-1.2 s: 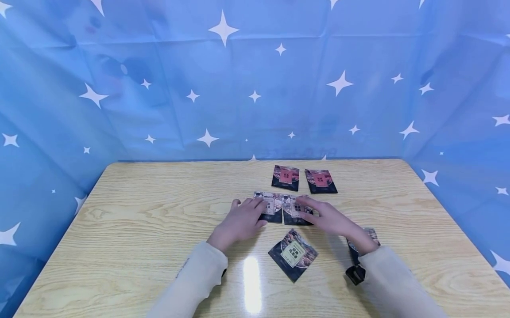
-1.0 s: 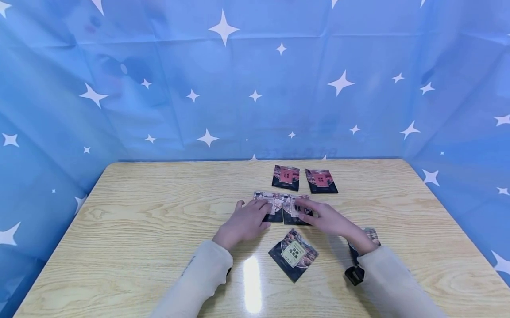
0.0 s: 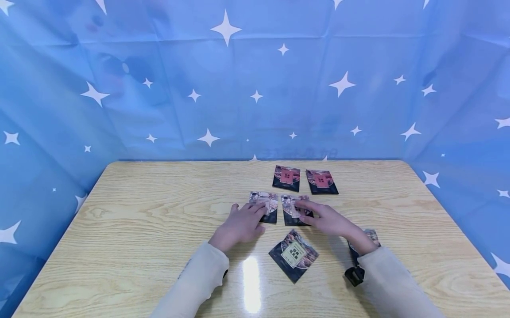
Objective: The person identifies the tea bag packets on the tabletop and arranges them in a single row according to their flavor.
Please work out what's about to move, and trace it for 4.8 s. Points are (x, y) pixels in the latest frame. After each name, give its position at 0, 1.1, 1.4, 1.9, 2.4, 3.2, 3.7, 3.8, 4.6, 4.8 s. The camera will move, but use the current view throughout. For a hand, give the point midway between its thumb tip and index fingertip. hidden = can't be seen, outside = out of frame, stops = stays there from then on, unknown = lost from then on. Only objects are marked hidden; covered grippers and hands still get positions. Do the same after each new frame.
pale pink tea packet: (264, 208) (171, 211) (160, 213) (153, 215) stops
pale pink tea packet: (297, 210) (297, 210) (297, 210) (297, 210) (297, 210) (297, 210) (274, 208) (264, 208) (203, 215) (196, 215)
left hand: (273, 217) (181, 221) (170, 222) (160, 224) stops

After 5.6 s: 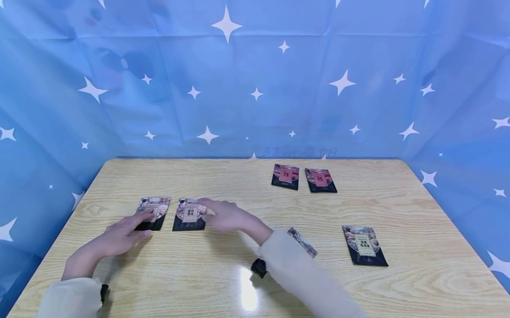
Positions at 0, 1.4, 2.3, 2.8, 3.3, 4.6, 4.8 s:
green tea packet: (293, 254) (282, 238) (237, 216) (233, 213) stops
green tea packet: (364, 246) (364, 246) (364, 246) (364, 246) (364, 246) (352, 241) (330, 230)
right hand: (205, 207) (291, 243) (246, 214) (241, 212) (247, 210) (359, 232) (337, 221)

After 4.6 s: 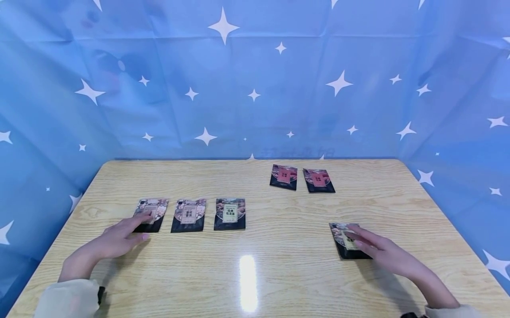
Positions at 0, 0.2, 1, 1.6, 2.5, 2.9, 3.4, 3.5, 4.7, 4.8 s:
green tea packet: (350, 241) (328, 230) (270, 212) stops
red tea packet: (319, 181) (319, 181) (319, 181) (319, 181) (316, 185) (308, 204) (304, 210) stops
right hand: (357, 231) (335, 220) (274, 206) (288, 190) (321, 183) (314, 200) (310, 208) (310, 207) (293, 176) (298, 176)

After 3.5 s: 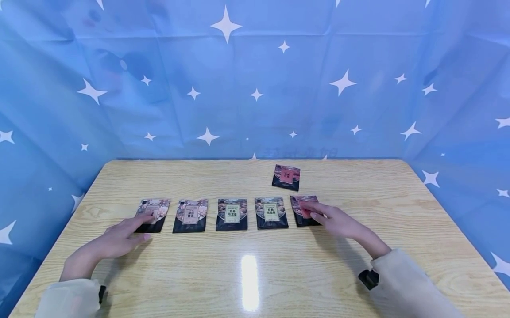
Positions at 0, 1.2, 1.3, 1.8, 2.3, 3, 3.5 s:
red tea packet: (286, 178) (292, 177) (296, 177) (332, 187) (344, 205) (345, 210) (346, 211)
right hand: (313, 208) (296, 177) (301, 176) (338, 186) (354, 205) (354, 213) (354, 214)

